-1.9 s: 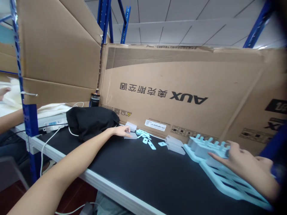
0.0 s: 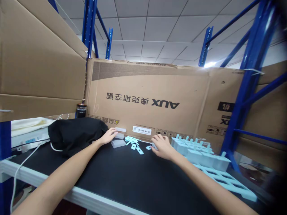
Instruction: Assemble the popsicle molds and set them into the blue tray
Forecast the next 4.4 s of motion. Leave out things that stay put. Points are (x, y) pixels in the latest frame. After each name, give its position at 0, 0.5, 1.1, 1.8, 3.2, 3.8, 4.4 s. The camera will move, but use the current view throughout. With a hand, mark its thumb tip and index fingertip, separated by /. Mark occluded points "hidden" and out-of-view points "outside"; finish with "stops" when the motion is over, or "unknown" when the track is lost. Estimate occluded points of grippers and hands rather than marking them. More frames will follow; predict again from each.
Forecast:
translucent popsicle cup: (120, 131) (119, 129) (134, 144) (133, 147) (129, 140) (125, 139) (132, 144)
light blue mold lid: (139, 150) (139, 148) (143, 132) (133, 140) (133, 137) (127, 134) (133, 139)
left hand: (117, 132)/(119, 132) (121, 133)/(120, 131) (135, 148)/(137, 141) (135, 148)/(137, 140) (129, 134)/(131, 135) (127, 136)/(126, 132) (131, 147)/(131, 139)
right hand: (152, 146)/(152, 143) (140, 149)/(141, 149) (144, 136)/(145, 136) (140, 147)/(135, 139) (137, 142)/(133, 138) (140, 149)/(138, 146) (144, 147)/(142, 143)

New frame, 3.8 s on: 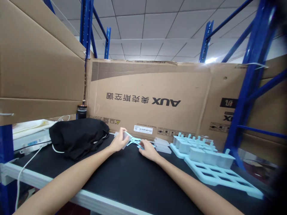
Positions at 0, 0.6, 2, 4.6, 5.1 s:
translucent popsicle cup: (126, 139) (133, 145) (135, 146) (137, 146) (138, 150)
light blue mold lid: (128, 134) (134, 139) (135, 139) (138, 140) (138, 143)
light blue popsicle stick: (139, 146) (142, 142) (136, 131) (139, 135) (142, 138)
left hand: (128, 136)/(127, 132) (132, 146)/(132, 139) (136, 149)/(135, 138) (137, 150)/(137, 139) (139, 153)/(141, 141)
right hand: (141, 149)/(140, 146) (146, 146)/(143, 142) (136, 131)/(136, 123) unknown

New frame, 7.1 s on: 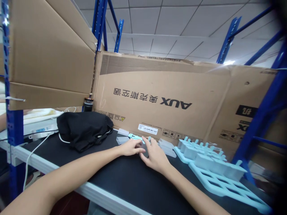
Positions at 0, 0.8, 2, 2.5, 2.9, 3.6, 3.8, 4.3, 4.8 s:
translucent popsicle cup: (145, 148) (175, 154) (246, 182) (242, 180) stops
light blue mold lid: (146, 142) (176, 143) hidden (244, 174) stops
light blue popsicle stick: (149, 139) (181, 138) (249, 170) (246, 169) stops
translucent popsicle cup: (166, 145) (166, 145) (166, 145) (166, 145) (160, 148) (154, 144) (150, 138) (150, 146) (149, 146)
left hand: (145, 151)/(144, 149) (144, 151)/(149, 147) (127, 135)/(125, 137) (135, 145)/(134, 145) (136, 147)/(136, 147) (147, 154)/(146, 154) (146, 155)/(146, 154) (147, 157)/(145, 147) (146, 157)/(145, 147)
right hand: (143, 152)/(143, 138) (175, 148)/(173, 142) (232, 178)/(234, 168) (175, 149)/(174, 146) (163, 154)/(158, 146) (153, 146)/(154, 145) (151, 143)/(149, 139) (153, 151)/(150, 146) (151, 152)/(149, 147)

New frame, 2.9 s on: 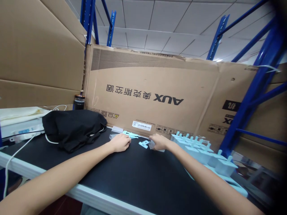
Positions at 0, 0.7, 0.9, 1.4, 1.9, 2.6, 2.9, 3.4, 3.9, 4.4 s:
translucent popsicle cup: (153, 143) (147, 140) (143, 134) (143, 143) (142, 142) (142, 144) (141, 143) (142, 144) stops
light blue mold lid: (143, 145) (143, 149) (143, 150) (142, 150) (141, 150) (140, 151) (141, 151) (142, 151) (142, 148) (143, 149)
light blue popsicle stick: hidden hidden hidden hidden hidden hidden hidden hidden (128, 140) (132, 145)
left hand: (129, 144)/(129, 144) (140, 150)/(140, 151) (139, 151)/(139, 151) (140, 153)/(138, 144) (140, 153)/(138, 144) (138, 153)/(137, 144) (138, 153)/(137, 145) (138, 152)/(138, 145) (125, 138)/(125, 137) (130, 144)/(130, 144)
right hand: (156, 149)/(151, 142) (146, 142)/(147, 141) (144, 139)/(143, 136) (146, 147)/(144, 143) (144, 148)/(142, 144) (141, 146)/(141, 143) (141, 147)/(141, 143) (143, 150)/(142, 145) (142, 149)/(142, 145) (144, 149)/(142, 140)

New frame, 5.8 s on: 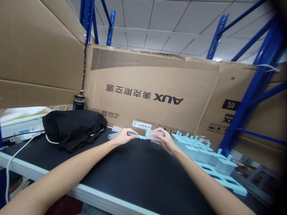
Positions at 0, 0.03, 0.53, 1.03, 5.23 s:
translucent popsicle cup: (155, 136) (154, 136) (150, 138) (142, 143) (146, 146)
light blue mold lid: (147, 134) (147, 134) (143, 135) (140, 135) (147, 139)
light blue popsicle stick: (136, 136) (136, 136) (134, 129) (136, 130) (148, 135)
left hand: (138, 136)/(138, 135) (138, 136)/(139, 135) (136, 128)/(134, 125) (140, 131)/(141, 124) (144, 149)/(146, 139)
right hand: (154, 136)/(155, 133) (154, 136)/(155, 134) (151, 137)/(152, 136) (142, 143)/(144, 134) unknown

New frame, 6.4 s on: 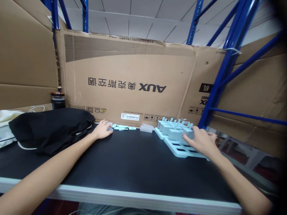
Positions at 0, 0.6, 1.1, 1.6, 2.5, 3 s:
light blue popsicle stick: (191, 125) (192, 128) (191, 130) (192, 131) (192, 131) hidden
translucent popsicle cup: (109, 127) (108, 125) (109, 125) (107, 126) (113, 129) (127, 121)
light blue mold lid: (132, 128) (132, 128) (132, 128) (132, 128) (128, 133) (129, 136)
left hand: (113, 131)/(112, 128) (111, 128)/(110, 122) (109, 129)/(108, 122) (108, 130)/(109, 123) (117, 130)/(117, 120) (128, 137)/(122, 119)
right hand: (184, 134)/(190, 131) (185, 137)/(193, 135) (185, 139)/(191, 135) (187, 137)/(192, 129) (131, 132)/(130, 132) (131, 123)/(126, 118)

